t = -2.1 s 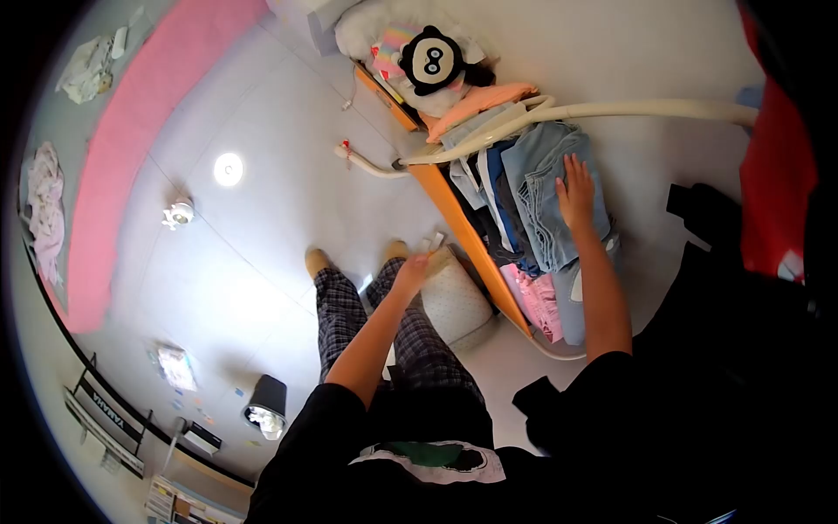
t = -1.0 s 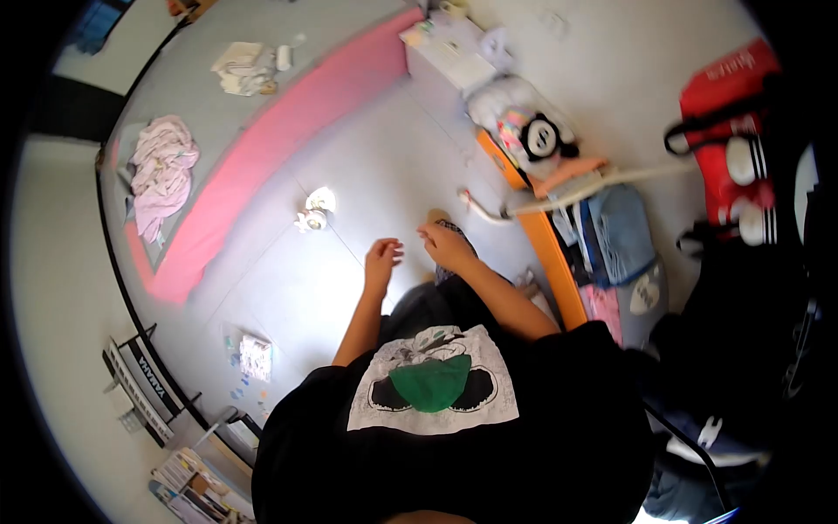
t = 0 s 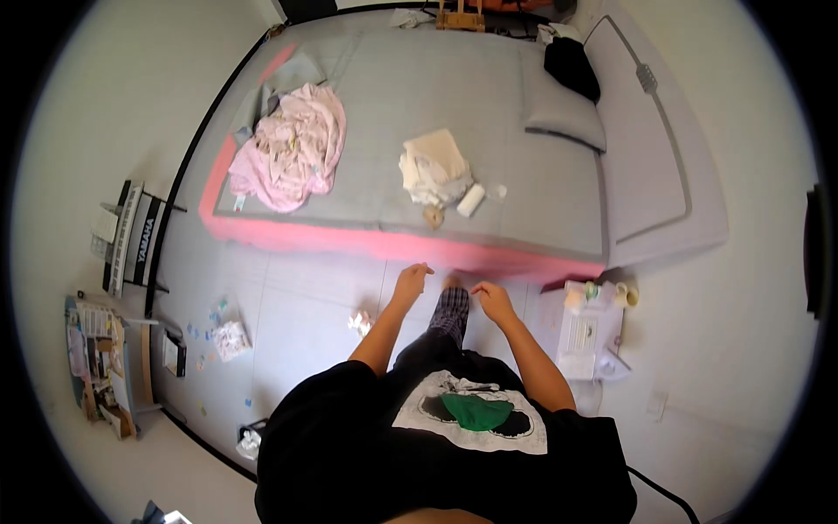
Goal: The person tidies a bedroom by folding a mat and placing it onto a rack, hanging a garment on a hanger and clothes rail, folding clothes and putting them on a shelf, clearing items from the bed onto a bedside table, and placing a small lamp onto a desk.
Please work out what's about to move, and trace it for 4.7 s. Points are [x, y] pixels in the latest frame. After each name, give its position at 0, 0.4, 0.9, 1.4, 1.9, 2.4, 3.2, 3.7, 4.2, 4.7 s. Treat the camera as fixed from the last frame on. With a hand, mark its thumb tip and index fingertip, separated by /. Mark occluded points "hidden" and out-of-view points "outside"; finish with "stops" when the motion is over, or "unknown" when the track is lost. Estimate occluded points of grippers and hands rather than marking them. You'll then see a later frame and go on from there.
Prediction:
folded black garment: [571, 67] [571, 67] [571, 67] [571, 67] [569, 75] [579, 75] [571, 199] [517, 229] [388, 231] [335, 127]
left hand: [424, 263]/[431, 274] [470, 152]/[473, 162] [492, 88]/[496, 96] [511, 100]/[514, 105] [508, 108]/[510, 113] [508, 94]/[511, 99] [539, 168]/[545, 187] [481, 227]/[493, 228] [324, 282]/[338, 274] [241, 248]/[252, 243]
right hand: [483, 293]/[475, 292] [522, 199]/[513, 198] [586, 112]/[581, 108] [566, 74]/[560, 66] [566, 84]/[566, 85] [589, 54]/[591, 54] [608, 142]/[611, 138] [564, 179]/[562, 174] [353, 134]/[352, 136] [284, 138]/[282, 133]

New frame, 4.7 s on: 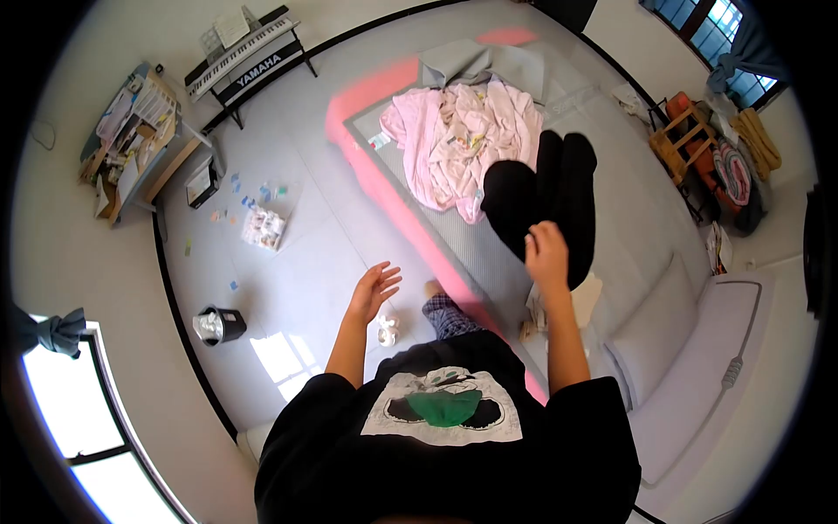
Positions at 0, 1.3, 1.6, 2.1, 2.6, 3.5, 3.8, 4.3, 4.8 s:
folded black garment: [545, 203] [517, 218] stops
gray textured pillow mat: hidden [430, 93] [434, 93] [435, 91] [409, 78] [344, 78] [347, 69] [332, 101] [351, 60]
left hand: [378, 269]/[389, 264] [344, 70]/[349, 75] [348, 79]/[351, 83] [351, 87]/[355, 89] [369, 47]/[364, 29] [318, 10]/[321, 9] outside [313, 52]/[311, 62] [330, 8]/[335, 18]
right hand: [531, 238]/[535, 230] [434, 72]/[438, 70] [435, 70]/[440, 66] [438, 63]/[445, 60] [405, 3]/outside [336, 52]/[347, 41] [333, 51]/[338, 51] [323, 42]/[327, 49] [316, 9]/[320, 11]

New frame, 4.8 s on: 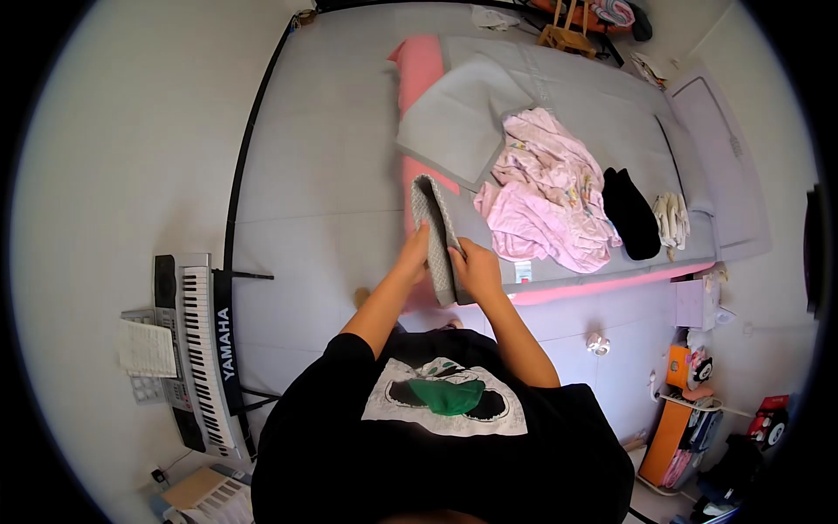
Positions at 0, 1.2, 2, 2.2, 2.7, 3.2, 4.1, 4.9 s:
gray textured pillow mat: [436, 242] [385, 64] outside [424, 5] [428, 27] [443, 44] [432, 40] [432, 40]
gray textured pillow mat: [458, 121] [458, 121] [458, 121] [458, 121] [458, 121] [458, 121] [463, 79] [504, 61]
left hand: [423, 219]/[439, 226] [358, 93]/[375, 64] outside outside [427, 6]/[430, 9] [436, 33]/[438, 28] [444, 2]/[461, 10] outside
right hand: [453, 249]/[460, 244] [374, 81]/[387, 71] [424, 16]/[435, 21] [435, 20]/[443, 28] [430, 42]/[435, 49] [446, 61]/[454, 66] [472, 3]/[485, 3] outside

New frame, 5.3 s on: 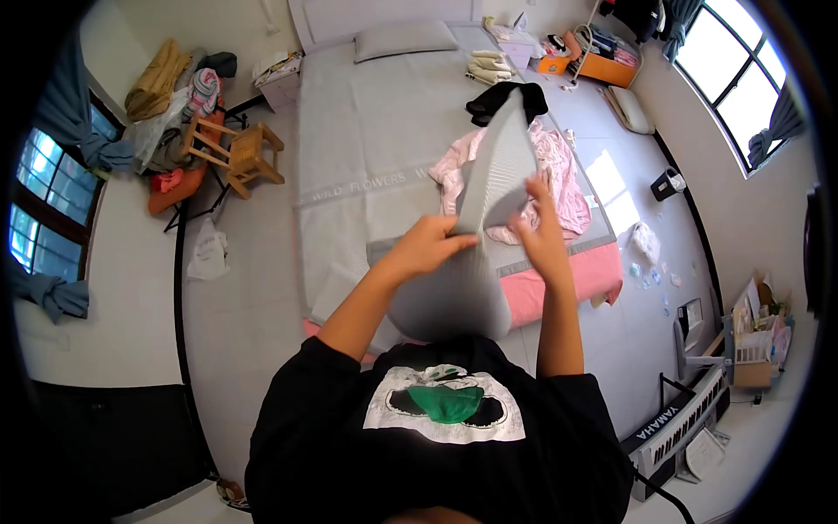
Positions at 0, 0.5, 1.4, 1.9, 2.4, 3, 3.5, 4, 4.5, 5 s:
gray textured pillow mat: [474, 236] [468, 275] [502, 266] [495, 240] [491, 250] [492, 196] [481, 273] [470, 304] [466, 312] [487, 298]
left hand: [470, 249]/[466, 248] [450, 255]/[462, 229] [421, 241]/[419, 235] [424, 203]/[421, 188] [410, 191]/[413, 186] [428, 137]/[430, 137] [432, 310]/[430, 308] [427, 359]/[417, 361] [424, 366]/[420, 366] [422, 355]/[420, 348]
right hand: [511, 219]/[541, 176] [523, 254]/[515, 233] [586, 250]/[580, 241] [588, 246]/[592, 236] [594, 239]/[599, 240] [587, 190]/[589, 184] [539, 318]/[535, 313] [508, 350]/[506, 345] [440, 247]/[435, 228] [511, 225]/[511, 227]

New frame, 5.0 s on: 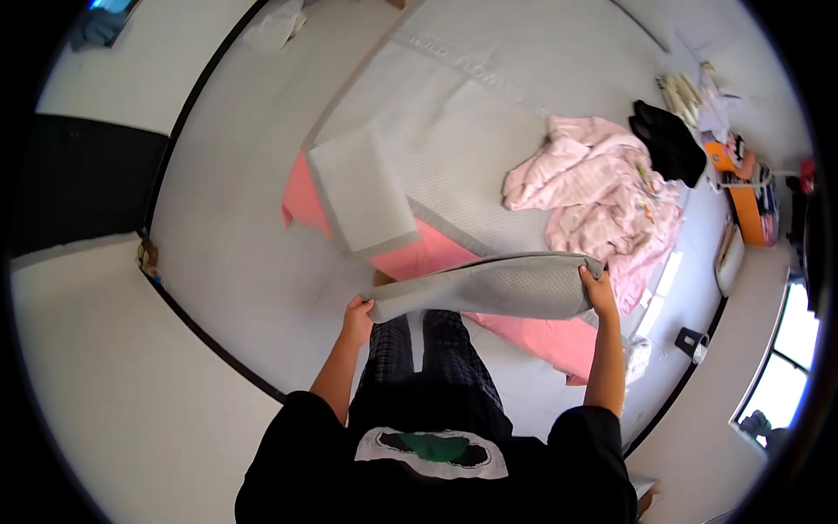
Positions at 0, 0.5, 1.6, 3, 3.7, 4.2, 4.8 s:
gray textured pillow mat: [487, 287] [602, 322] [633, 333] [621, 264] [489, 282] [483, 281] [481, 284]
left hand: [371, 300]/[376, 290] [578, 347]/[573, 339] [612, 311]/[609, 277] [559, 221]/[567, 204] [427, 278]/[425, 274] stops
right hand: [581, 269]/[578, 269] [596, 350]/[625, 339] [628, 346]/[668, 336] [634, 336]/[643, 328] [471, 292]/[476, 284] [528, 249]/[531, 257] [522, 255]/[531, 254]

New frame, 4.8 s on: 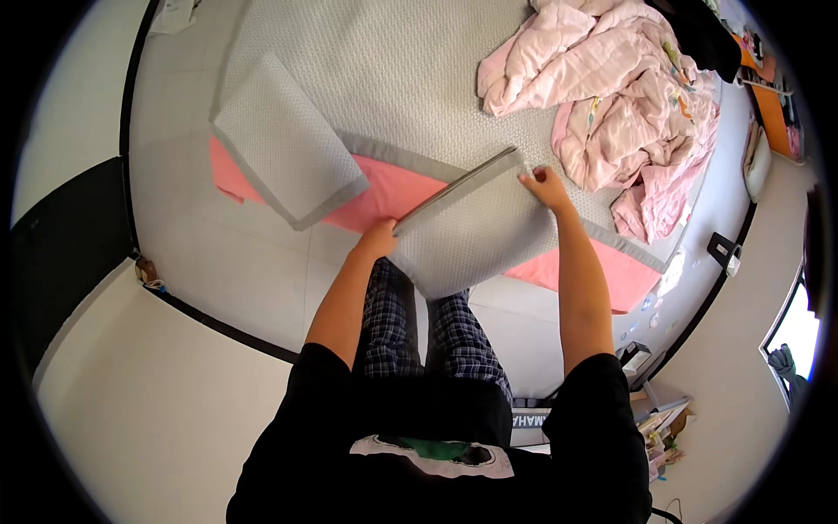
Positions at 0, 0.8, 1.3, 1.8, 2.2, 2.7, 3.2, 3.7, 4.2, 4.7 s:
gray textured pillow mat: [289, 140] [289, 140] [299, 164] [311, 191] [323, 216] [353, 302] hidden hidden hidden hidden
gray textured pillow mat: [471, 225] [308, 171] [261, 147] [258, 148] [265, 142] [321, 214] [591, 409] [666, 412] [709, 375] [754, 327]
left hand: [395, 234]/[395, 227] [319, 269]/[323, 252] [284, 223]/[290, 220] [281, 219]/[272, 211] [253, 190]/[260, 191] [278, 231]/[292, 230] [580, 409]/[580, 384] [681, 412]/[683, 396] [719, 371]/[719, 358] [759, 329]/[759, 314]
right hand: [523, 177]/[536, 172] [249, 109]/[262, 80] [220, 101]/[224, 89] [221, 100]/[212, 79] [277, 123]/[319, 106] [360, 218]/[377, 203] [591, 427]/[595, 414] [651, 427]/[648, 419] [698, 392]/[694, 386] [750, 339]/[746, 333]

